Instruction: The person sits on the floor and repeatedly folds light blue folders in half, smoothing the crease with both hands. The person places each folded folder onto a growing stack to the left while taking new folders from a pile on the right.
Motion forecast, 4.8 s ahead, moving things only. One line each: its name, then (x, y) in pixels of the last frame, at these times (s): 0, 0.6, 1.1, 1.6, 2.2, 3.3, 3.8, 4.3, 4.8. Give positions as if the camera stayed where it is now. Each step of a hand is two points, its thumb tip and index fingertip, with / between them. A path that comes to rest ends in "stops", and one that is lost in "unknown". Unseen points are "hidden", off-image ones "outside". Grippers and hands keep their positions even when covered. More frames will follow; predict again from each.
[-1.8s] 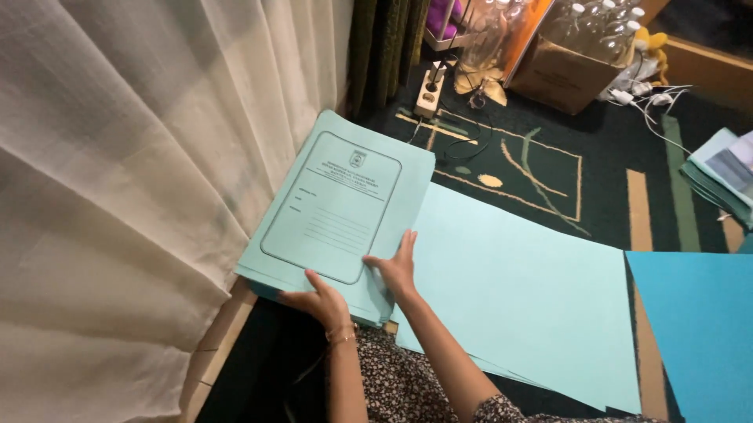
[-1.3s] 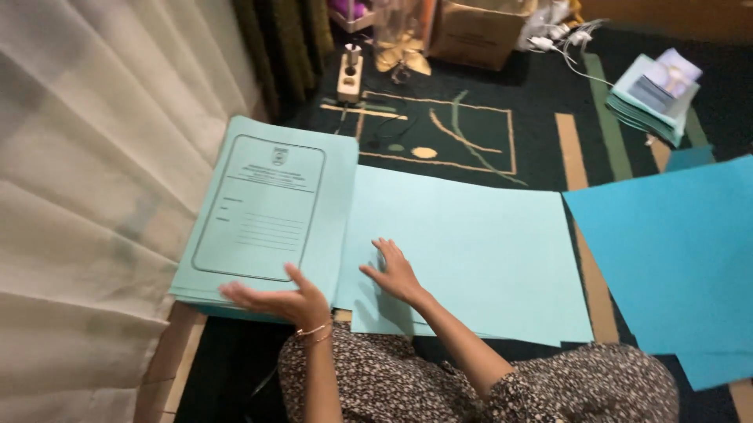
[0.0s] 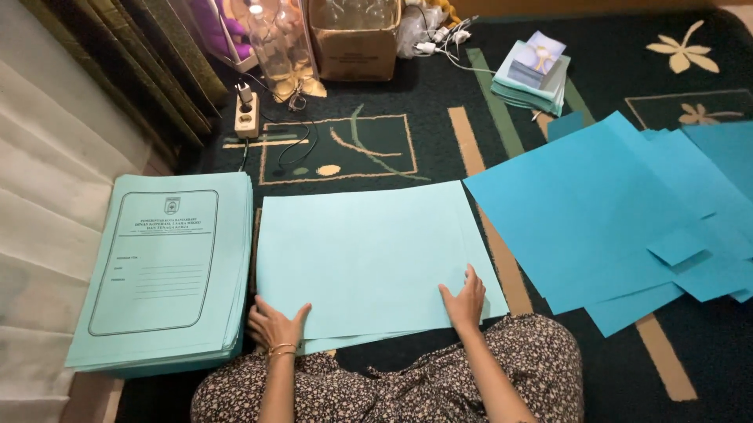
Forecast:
light blue printed folder: (371, 261) (372, 262) (376, 266) (370, 265) (365, 260) (389, 250) (392, 248) (396, 258) (400, 259)
left hand: (311, 305)/(255, 297) (301, 304)/(269, 295) (305, 304)/(280, 291) (306, 315)/(268, 304) (282, 318)/(257, 315) (374, 321)/(388, 309) (375, 320)/(368, 296) (378, 332)/(374, 306) (370, 326)/(364, 301)
right hand: (442, 285)/(468, 265) (446, 286)/(471, 268) (438, 296)/(453, 277) (438, 296)/(453, 277) (420, 307)/(435, 285) (423, 302)/(432, 288) (462, 279)/(453, 276) (460, 281)/(451, 278) (469, 276)/(455, 275)

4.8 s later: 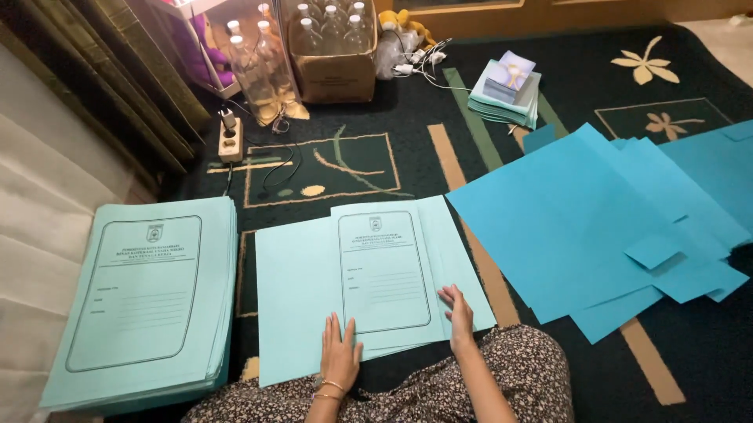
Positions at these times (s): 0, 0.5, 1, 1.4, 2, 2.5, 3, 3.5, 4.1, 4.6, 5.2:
light blue printed folder: (386, 274) (386, 273) (384, 274) (386, 277) (384, 271) (386, 275) (390, 278) (388, 275) (262, 276) (147, 302) (146, 300)
left hand: (360, 343)/(353, 318) (363, 344)/(354, 320) (371, 345)/(353, 321) (372, 243)/(352, 229) (366, 273)/(341, 255) (364, 318)/(333, 307) (362, 321)/(327, 310) (349, 320)/(345, 301) (183, 343)/(176, 314) (111, 369)/outside (174, 339)/(111, 363)
right hand: (455, 288)/(442, 287) (362, 347)/(355, 318) (377, 257)/(384, 232) (379, 239)/(392, 220) (385, 262)/(401, 238) (378, 331)/(385, 301) (378, 348)/(385, 316) (385, 334)/(392, 309) (315, 302)/(335, 276) (210, 319)/(238, 287) (293, 303)/(304, 283)

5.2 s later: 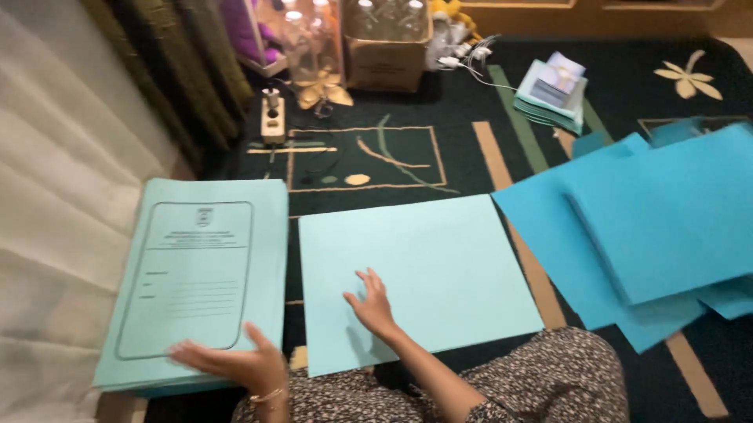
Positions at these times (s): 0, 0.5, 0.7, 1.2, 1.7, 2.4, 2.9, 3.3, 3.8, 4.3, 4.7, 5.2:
light blue printed folder: (412, 280) (412, 280) (426, 278) (431, 276) (429, 277) (433, 258) (424, 265) (429, 268) (460, 265) (448, 259) stops
left hand: (243, 323)/(186, 344) (355, 320)/(307, 315) (350, 322)/(313, 314) (345, 330)/(325, 310) (344, 329)/(318, 316) (371, 317)/(333, 312) (351, 323)/(319, 328) (402, 321)/(410, 298) (498, 341)/(482, 312) (426, 296)/(409, 266) (423, 245)/(401, 230) (421, 247)/(397, 231)
right hand: (345, 293)/(355, 274) (480, 294)/(512, 276) (482, 289)/(517, 275) (505, 291)/(535, 275) (530, 285)/(528, 269) (522, 288)/(526, 279) (524, 292)/(524, 280) (509, 292)/(509, 279) (521, 287)/(519, 283) (417, 271)/(412, 251) (436, 224)/(446, 209) (437, 224)/(446, 210)

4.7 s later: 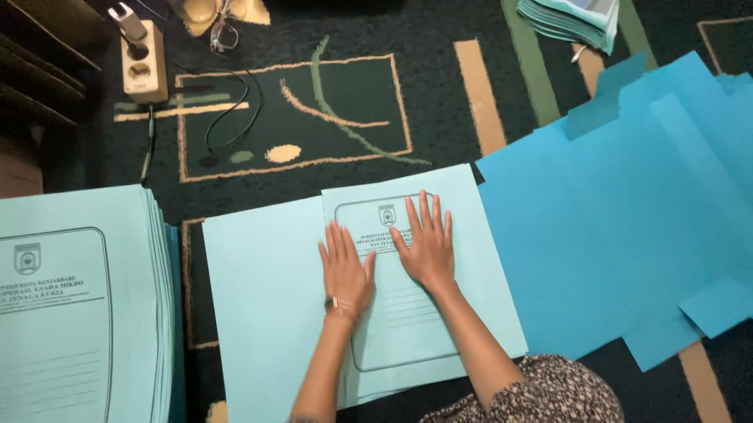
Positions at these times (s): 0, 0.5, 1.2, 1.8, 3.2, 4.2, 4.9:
light blue printed folder: (400, 282) (398, 286) (402, 302) (397, 302) (36, 360) stops
light blue printed folder: (261, 311) (261, 311) (261, 311) (261, 311) (261, 311) (372, 287) (382, 283)
left hand: (375, 251)/(345, 228) (371, 257)/(339, 232) (383, 352)/(345, 334) (327, 379)/(333, 340) (181, 379)/(138, 363) (281, 356)/(230, 347) (251, 360)/(216, 353)
right hand: (390, 229)/(407, 199) (390, 230)/(406, 201) (427, 335)/(450, 292) (439, 314)/(450, 293) (307, 317)/(326, 277) (513, 290)/(521, 273) (510, 300)/(498, 290)

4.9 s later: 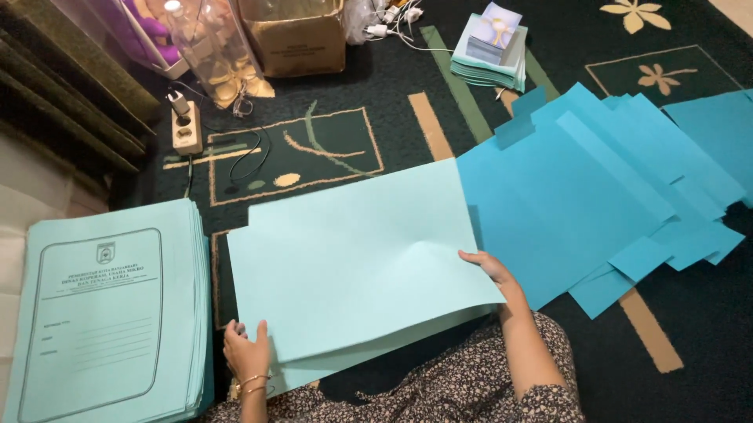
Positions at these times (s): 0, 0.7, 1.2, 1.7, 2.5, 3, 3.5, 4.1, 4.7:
light blue printed folder: (365, 264) (354, 267) (373, 262) (391, 267) (372, 256) (362, 243) (364, 254) stops
left hand: (264, 321)/(236, 321) (251, 322)/(246, 316) (355, 311)/(361, 275) (427, 299)/(411, 283) (361, 312)/(336, 290) (341, 222)/(320, 210) (350, 272)/(330, 255) (357, 319)/(331, 297) (362, 270)/(346, 255)
right hand: (457, 253)/(453, 255) (447, 258)/(461, 239) (429, 273)/(442, 247) (441, 259)/(441, 252) (357, 256)/(357, 228) (367, 215)/(380, 196) (367, 218)/(381, 198) (348, 294)/(350, 258) (367, 237)/(381, 214)

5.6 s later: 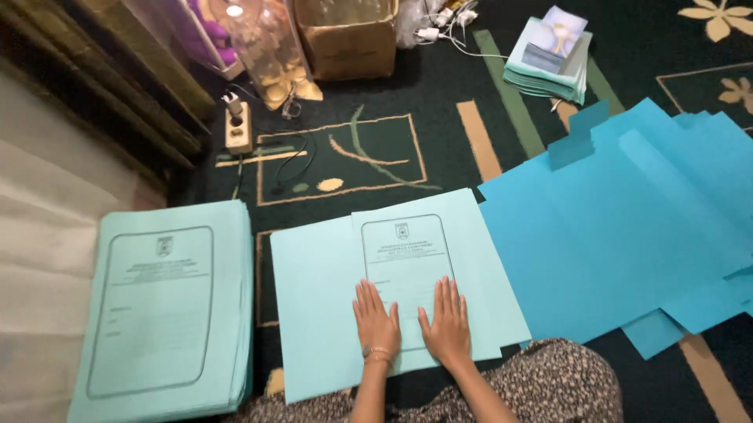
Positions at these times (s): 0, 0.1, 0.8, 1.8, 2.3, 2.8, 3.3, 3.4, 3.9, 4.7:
light blue printed folder: (412, 284) (417, 285) (415, 283) (187, 306) (166, 310) (162, 315) stops
light blue printed folder: (315, 308) (315, 308) (315, 308) (315, 308) (315, 308) (315, 308) (395, 287) (395, 286) (398, 287) (433, 271)
left hand: (394, 300)/(369, 280) (396, 332)/(360, 319) (384, 342)/(355, 324) (120, 387)/(91, 369) (182, 362)/(127, 372) (332, 343)/(309, 320) (348, 353)/(323, 340) (322, 352)/(286, 348) (317, 366)/(268, 358) (481, 345)/(500, 316)
right hand: (419, 307)/(440, 277) (420, 309)/(440, 280) (433, 330)/(451, 306) (244, 316)/(270, 285) (215, 324)/(249, 289) (359, 391)/(355, 334) (392, 370)/(386, 356) (393, 372)/(392, 367) (378, 389)/(379, 368) (524, 269)/(502, 274)

